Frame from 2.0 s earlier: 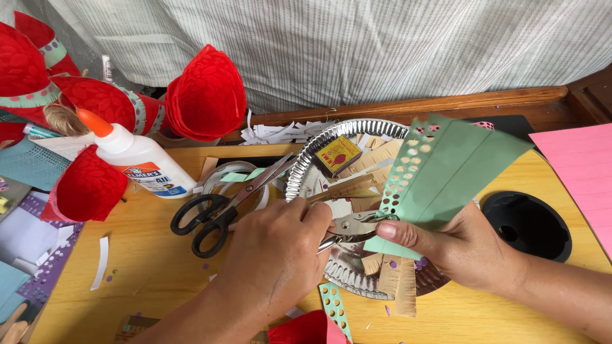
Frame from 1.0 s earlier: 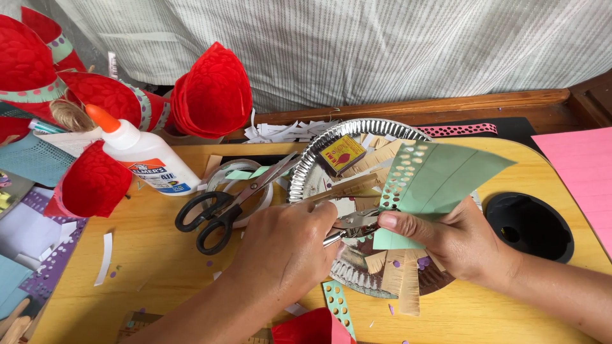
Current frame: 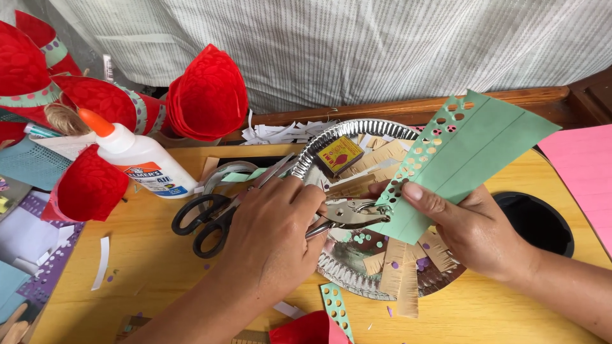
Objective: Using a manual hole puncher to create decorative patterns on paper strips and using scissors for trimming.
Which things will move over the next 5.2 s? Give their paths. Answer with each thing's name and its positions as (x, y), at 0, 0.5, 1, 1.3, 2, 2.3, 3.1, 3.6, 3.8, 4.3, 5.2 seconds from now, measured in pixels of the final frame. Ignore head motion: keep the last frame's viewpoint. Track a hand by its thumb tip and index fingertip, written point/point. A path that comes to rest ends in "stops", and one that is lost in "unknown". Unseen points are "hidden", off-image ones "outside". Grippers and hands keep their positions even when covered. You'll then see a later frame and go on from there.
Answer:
metal hole puncher: (342, 214) (343, 217) (342, 218) (343, 219) (349, 227) (347, 231) (339, 211) (337, 209) (341, 213) (343, 216) (346, 225)
green paper sheet with punched edge: (457, 161) (457, 165) (455, 165) (450, 177) (447, 213) (443, 217) (453, 175) (454, 155) (450, 175) stops
left hand: (325, 235)/(314, 215) (318, 239)/(312, 222) (326, 246)/(313, 223) (327, 244)/(312, 223) (333, 252)/(320, 230) (331, 255)/(319, 229) (319, 236)/(309, 217) (319, 231)/(306, 210) (320, 234)/(311, 216) (321, 240)/(313, 220) (331, 250)/(321, 226)
right hand: (407, 187)/(375, 177) (404, 194)/(372, 189) (405, 195)/(375, 191) (385, 227)/(365, 203) (381, 228)/(408, 246) (378, 231)/(413, 249) (398, 204)/(397, 203) (399, 194)/(392, 199) (395, 197)/(388, 197) (396, 199)/(384, 186) (385, 227)/(374, 238)

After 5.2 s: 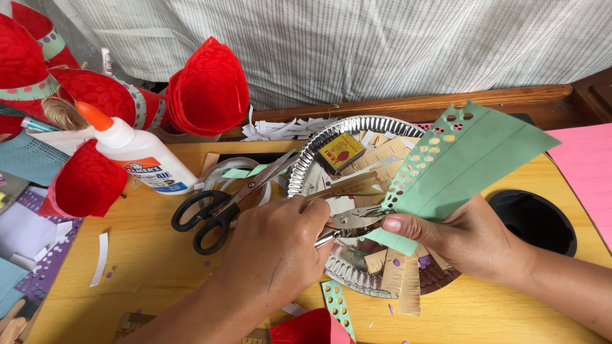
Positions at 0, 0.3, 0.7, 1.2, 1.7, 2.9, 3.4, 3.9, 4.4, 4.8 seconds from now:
metal hole puncher: (348, 223) (350, 226) (349, 225) (345, 219) (341, 206) (343, 213) (348, 220) (348, 221) (347, 216) (338, 205)
green paper sheet with punched edge: (455, 170) (456, 177) (450, 174) (455, 163) (451, 141) (463, 155) (447, 172) (445, 175) (453, 155) (458, 148)
left hand: (332, 248)/(323, 224) (332, 251)/(321, 227) (335, 251)/(322, 226) (335, 244)/(320, 223) (321, 227)/(313, 209) (325, 242)/(315, 216) (335, 248)/(321, 221) (338, 248)/(323, 221) (334, 242)/(324, 219) (324, 233)/(312, 208)
right hand: (388, 225)/(376, 236) (389, 226)/(369, 227) (386, 226)/(378, 232) (386, 215)/(370, 209) (402, 186)/(384, 217) (396, 208)/(375, 194) (382, 224)/(374, 220) (378, 222)/(372, 221) (380, 218)/(366, 192) (401, 196)/(385, 187)

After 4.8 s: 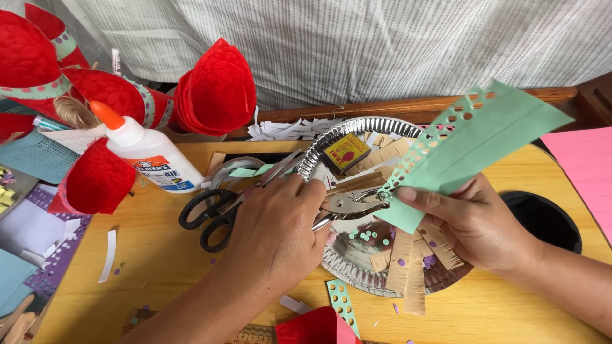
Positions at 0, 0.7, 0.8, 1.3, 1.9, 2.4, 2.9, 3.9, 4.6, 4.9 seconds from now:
metal hole puncher: (343, 204) (347, 211) (349, 211) (349, 213) (354, 220) (355, 224) (355, 226) (345, 209) stops
green paper sheet with punched edge: (463, 149) (457, 162) (458, 163) (456, 160) (456, 156) (450, 170) (449, 171) (458, 137) (462, 137) (464, 138)
left hand: (329, 232)/(318, 207) (336, 238)/(320, 217) (335, 237)/(322, 216) (327, 240)/(317, 216) (332, 245)/(323, 220) (340, 250)/(324, 230) (341, 250)/(323, 231) (331, 233)/(318, 215) (332, 241)/(317, 215) (335, 241)/(319, 218)
right hand: (406, 196)/(390, 187) (400, 195)/(377, 175) (401, 196)/(378, 175) (400, 198)/(377, 174) (388, 226)/(372, 221) (382, 225)/(377, 232) (382, 227)/(375, 239) (410, 186)/(389, 188) (411, 190)/(395, 205) (408, 195)/(386, 182)

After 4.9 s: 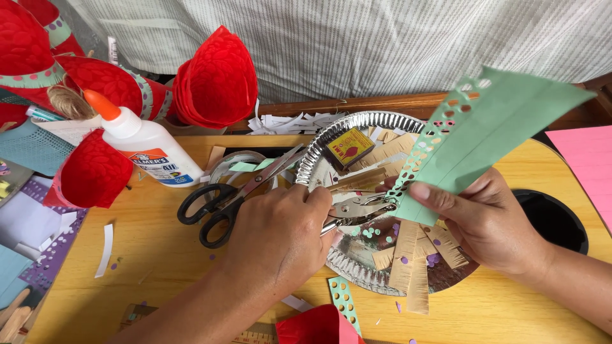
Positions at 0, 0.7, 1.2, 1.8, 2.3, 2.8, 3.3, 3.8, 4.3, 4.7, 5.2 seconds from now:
metal hole puncher: (350, 209) (353, 220) (355, 222) (350, 208) (350, 207) (347, 198) (346, 197) (339, 193) (347, 200) (350, 206) (349, 208)
green paper sheet with punched edge: (472, 134) (462, 171) (462, 173) (463, 129) (465, 139) (497, 133) (501, 164) (503, 152) (501, 189) (502, 183) (502, 180)
left hand: (337, 238)/(321, 214) (341, 246)/(327, 222) (350, 244)/(325, 227) (335, 229)/(322, 212) (327, 223)/(321, 207) (341, 220)/(328, 216) (345, 215)/(312, 234) (324, 212)/(314, 196) (327, 214)/(323, 190) (338, 227)/(318, 205) (335, 232)/(317, 211)
right hand: (413, 191)/(390, 178) (392, 220)/(393, 227) (391, 220)/(394, 227) (416, 185)/(390, 179) (420, 181)/(389, 173) (428, 173)/(409, 164) (423, 175)/(404, 174) (427, 172)/(410, 172) (410, 190)/(421, 216) (410, 192)/(398, 192) (409, 195)/(393, 184)

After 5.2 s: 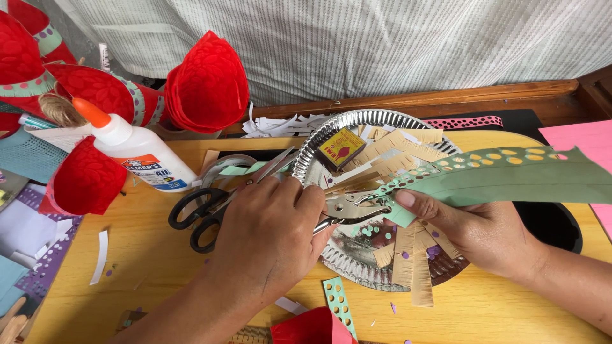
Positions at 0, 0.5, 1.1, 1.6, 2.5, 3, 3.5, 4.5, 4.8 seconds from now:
metal hole puncher: (343, 209) (345, 211) (349, 221) (349, 224) (348, 221) (343, 211) (344, 212) (346, 216) (349, 221)
green paper sheet with punched edge: (493, 179) (488, 170) (470, 173) (464, 184) (457, 174) (463, 130) (474, 133) (476, 175) (454, 200)
left hand: (330, 234)/(310, 213) (320, 238)/(310, 215) (342, 244)/(325, 223) (341, 246)/(321, 228) (343, 241)/(317, 230) (334, 229)/(321, 212) (330, 233)/(320, 216) (326, 244)/(317, 218) (328, 247)/(321, 220)
right hand: (402, 195)/(386, 184) (399, 197)/(395, 203) (378, 218)/(383, 234) (380, 220)/(380, 240) (379, 213)/(381, 227) (414, 176)/(387, 167) (418, 172)/(393, 166) (386, 220)/(371, 208) (381, 219)/(392, 231)

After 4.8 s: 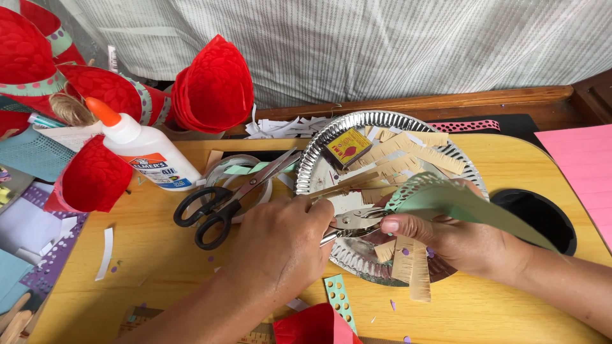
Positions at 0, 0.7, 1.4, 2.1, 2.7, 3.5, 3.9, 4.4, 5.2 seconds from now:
metal hole puncher: (350, 223) (349, 222) (349, 224) (346, 214) (344, 208) (345, 212) (348, 221) stops
green paper sheet with punched edge: (453, 203) (445, 195) (441, 191) (492, 170) (487, 146) (483, 151) (457, 170) (449, 179) (447, 176)
left hand: (330, 248)/(323, 221) (334, 245)/(322, 223) (337, 245)/(324, 225) (334, 237)/(320, 220) (330, 228)/(318, 212) (324, 237)/(314, 215) (331, 243)/(322, 223) (336, 245)/(321, 227) (338, 243)/(319, 229)
right hand: (382, 220)/(393, 233) (378, 218)/(389, 239) (380, 216)/(388, 239) (404, 199)/(391, 205) (403, 186)/(400, 200) (396, 191)/(376, 179) (379, 216)/(384, 230) (378, 216)/(377, 231) (377, 215)/(375, 232)

